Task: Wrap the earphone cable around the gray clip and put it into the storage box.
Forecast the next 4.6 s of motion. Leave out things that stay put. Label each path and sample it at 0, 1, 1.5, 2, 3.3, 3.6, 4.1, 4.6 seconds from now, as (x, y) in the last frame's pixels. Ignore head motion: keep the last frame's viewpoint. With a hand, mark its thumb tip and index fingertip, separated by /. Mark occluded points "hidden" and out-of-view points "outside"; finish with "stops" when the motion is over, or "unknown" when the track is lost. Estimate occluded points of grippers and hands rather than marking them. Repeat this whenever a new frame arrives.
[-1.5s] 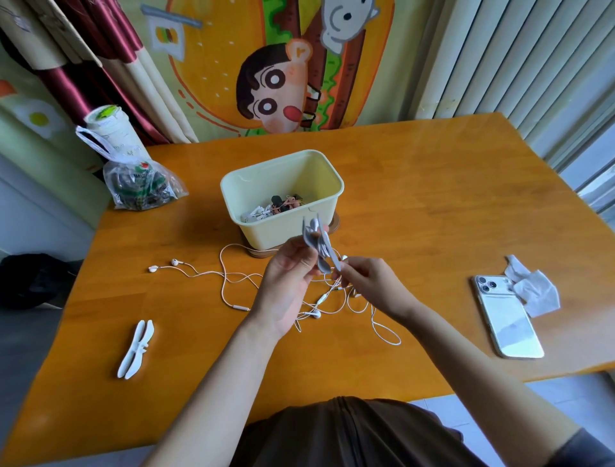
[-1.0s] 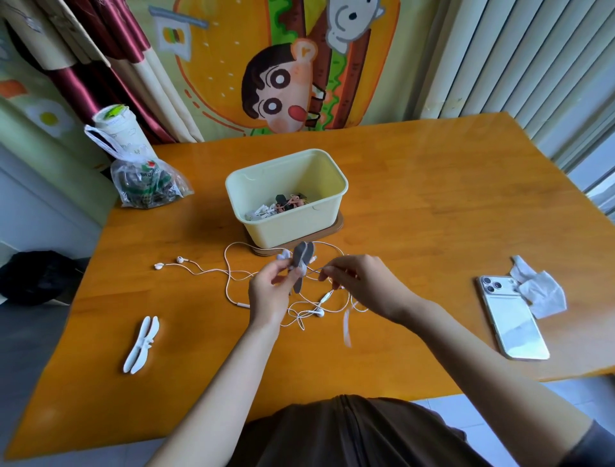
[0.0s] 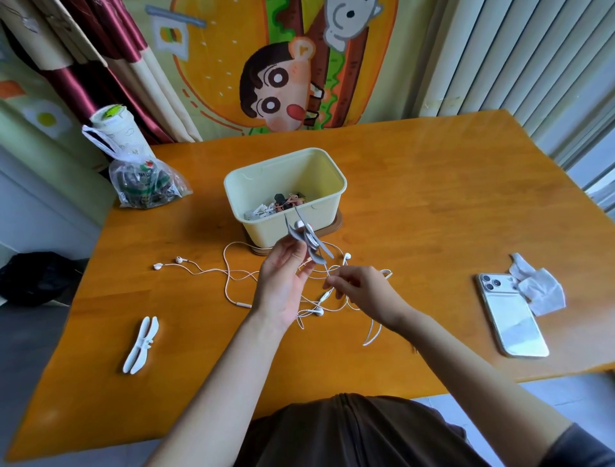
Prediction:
gray cable clip: (308, 239) (322, 282) (330, 271) (295, 248) (327, 253) (306, 238) (297, 246) (320, 271)
white wired earphones: (313, 245) (330, 277) (330, 268) (302, 257) (332, 253) (310, 240) (300, 251) (318, 266)
left hand: (303, 243)/(307, 230) (320, 282)/(323, 274) (323, 274)/(330, 261) (294, 251)/(296, 242) (322, 255)/(329, 237) (300, 241)/(306, 228) (290, 247)/(292, 239) (316, 273)/(319, 267)
right hand: (326, 275)/(324, 289) (336, 262)/(338, 268) (343, 259)/(345, 275) (320, 283)/(322, 300) (339, 244)/(346, 267) (324, 266)/(321, 282) (323, 275)/(315, 286) (334, 264)/(328, 277)

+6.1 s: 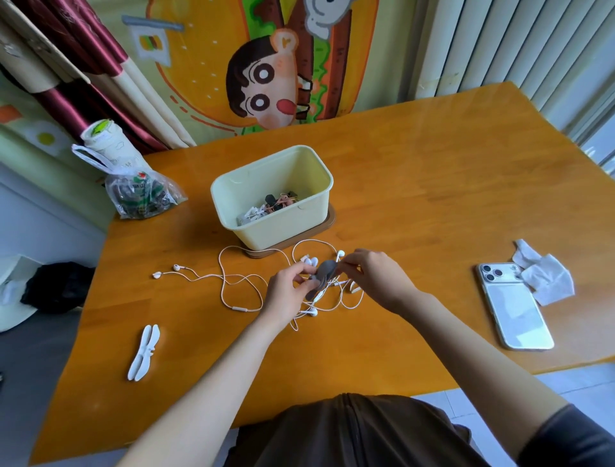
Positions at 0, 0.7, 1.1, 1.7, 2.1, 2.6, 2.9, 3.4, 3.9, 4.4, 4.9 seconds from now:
gray cable clip: (324, 274) (333, 271) (312, 268) (308, 269) (300, 266) (312, 266) (315, 303) (303, 275) (311, 281) (303, 286) (312, 295)
white wired earphones: (318, 269) (332, 271) (313, 268) (310, 270) (301, 267) (310, 270) (311, 305) (303, 277) (308, 284) (303, 286) (311, 295)
left hand: (317, 280)/(318, 271) (327, 273)/(333, 262) (303, 267)/(315, 259) (304, 258)/(306, 264) (295, 257)/(302, 260) (313, 264)/(316, 264) (303, 300)/(311, 296) (296, 271)/(300, 265) (304, 284)/(308, 280) (303, 285)/(307, 268) (303, 292)/(319, 279)
right hand: (339, 262)/(337, 267) (346, 273)/(343, 289) (328, 282)/(323, 296) (309, 300)/(306, 313) (303, 293)/(304, 309) (317, 285)/(317, 280) (320, 263)/(321, 262) (289, 298)/(299, 284) (302, 297)/(301, 293) (308, 285)/(303, 281) (318, 286)/(318, 277)

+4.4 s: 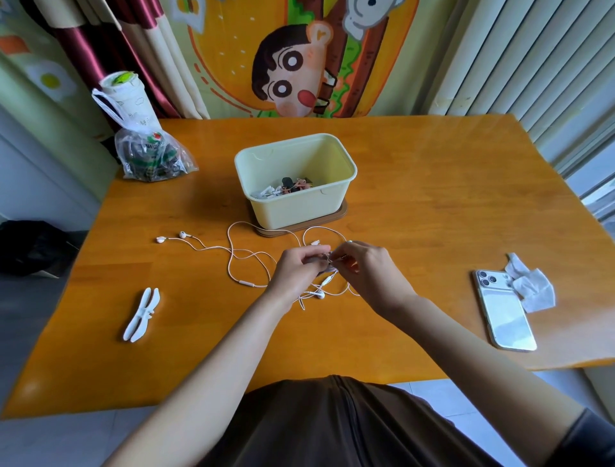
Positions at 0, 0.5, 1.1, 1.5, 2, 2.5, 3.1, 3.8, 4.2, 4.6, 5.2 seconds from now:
gray cable clip: (328, 262) (335, 271) (327, 264) (329, 263) (329, 263) (328, 262) (329, 258) (319, 259) (304, 244) (296, 170) (272, 181)
white wired earphones: (328, 262) (333, 271) (326, 263) (328, 263) (326, 264) (325, 263) (328, 259) (320, 259) (308, 245) (304, 171) (277, 183)
left hand: (326, 261)/(330, 247) (327, 267)/(343, 257) (320, 253)/(302, 239) (323, 257)/(314, 242) (320, 258)/(307, 238) (319, 253)/(303, 236) (322, 255)/(320, 233) (315, 253)/(308, 239) (299, 237)/(287, 226) (261, 202)/(259, 187) (256, 203)/(255, 200)
right hand: (336, 259)/(331, 255) (341, 264)/(342, 256) (336, 249)/(337, 249) (339, 252)/(338, 252) (338, 257)/(338, 256) (338, 253)/(335, 256) (337, 249)/(340, 252) (333, 252)/(331, 252) (316, 259)/(317, 247) (308, 182)/(312, 181) (285, 191)/(294, 185)

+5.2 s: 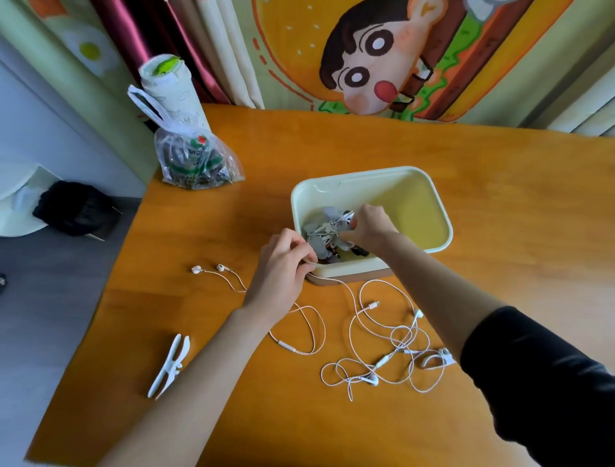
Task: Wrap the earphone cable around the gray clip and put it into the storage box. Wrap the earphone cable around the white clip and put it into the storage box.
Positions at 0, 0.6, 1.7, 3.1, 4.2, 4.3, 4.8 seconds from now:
pinkish-white wired earphones: (299, 308) (298, 310) (352, 346) (372, 394) (458, 370) (444, 371) (387, 377)
left hand: (313, 264)/(312, 261) (290, 304)/(293, 288) (304, 347)/(311, 369) (443, 369)/(439, 341) (338, 356)/(334, 381) (328, 341)/(330, 353) (392, 377)/(403, 362)
right hand: (348, 237)/(361, 237) (358, 268)/(352, 262) (411, 322)/(399, 336) (435, 340)/(407, 338) (536, 334)/(523, 341) (516, 338)/(508, 346) (399, 386)/(373, 371)

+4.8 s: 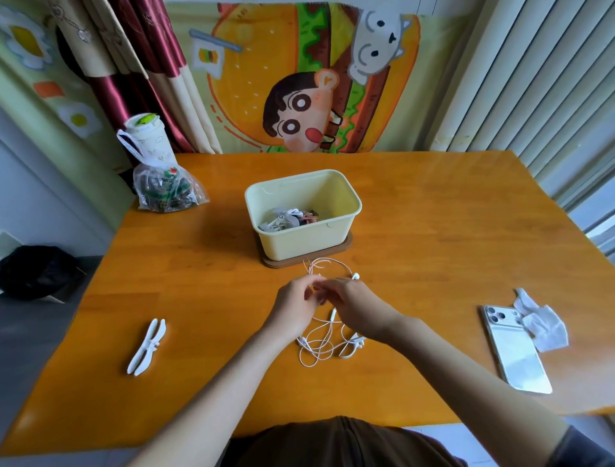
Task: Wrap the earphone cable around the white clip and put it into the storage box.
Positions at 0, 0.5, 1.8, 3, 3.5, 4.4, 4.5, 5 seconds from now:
pinkish-white wired earphones: (315, 273) (310, 281) (324, 260) (327, 300) (332, 284) (371, 321) (374, 321) (381, 319)
left hand: (324, 286)/(331, 277) (264, 276)/(276, 286) (258, 245)/(271, 251) (327, 297)/(330, 300) (301, 282)/(304, 282) (351, 336)/(349, 335) (349, 322)/(347, 324) (362, 349)/(356, 331)
right hand: (331, 293)/(312, 290) (365, 288)/(370, 294) (399, 277)/(397, 291) (329, 312)/(326, 289) (345, 274)/(344, 281) (389, 314)/(389, 322) (391, 314)/(390, 324) (397, 316)/(396, 323)

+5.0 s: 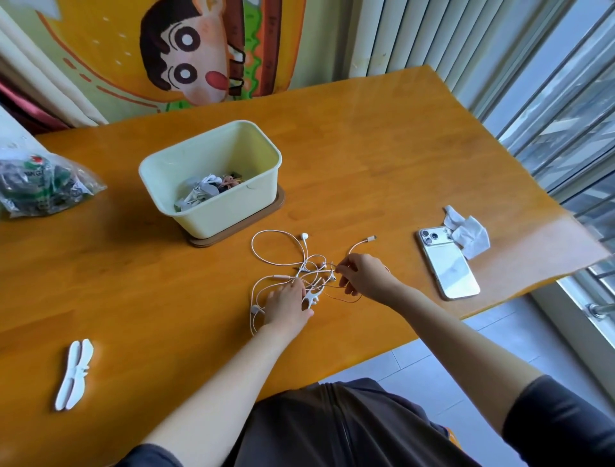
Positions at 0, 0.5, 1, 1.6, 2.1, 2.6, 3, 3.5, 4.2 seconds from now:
pinkish-white wired earphones: (324, 272) (318, 209) (292, 240) (276, 239) (276, 227) (286, 242) (310, 174) (327, 250) (287, 196)
white cable clip: (312, 296) (300, 275) (271, 224) (224, 216) (251, 224) (218, 230) (213, 227) (278, 220) (267, 216)
white wired earphones: (302, 268) (288, 260) (275, 294) (278, 311) stops
left hand: (312, 304)/(304, 288) (302, 284)/(302, 280) (274, 226)/(278, 227) (233, 222)/(233, 231) (252, 227)/(258, 229) (223, 233)/(229, 235) (217, 226)/(222, 231) (284, 222)/(286, 225) (271, 221)/(274, 228)
right hand: (338, 265)/(338, 272) (333, 202)/(331, 209) (285, 223)/(293, 233) (297, 245)/(303, 256) (287, 239)/(294, 252) (327, 242)/(335, 244) (338, 141)/(347, 149) (281, 223)/(276, 221) (308, 236)/(299, 202)

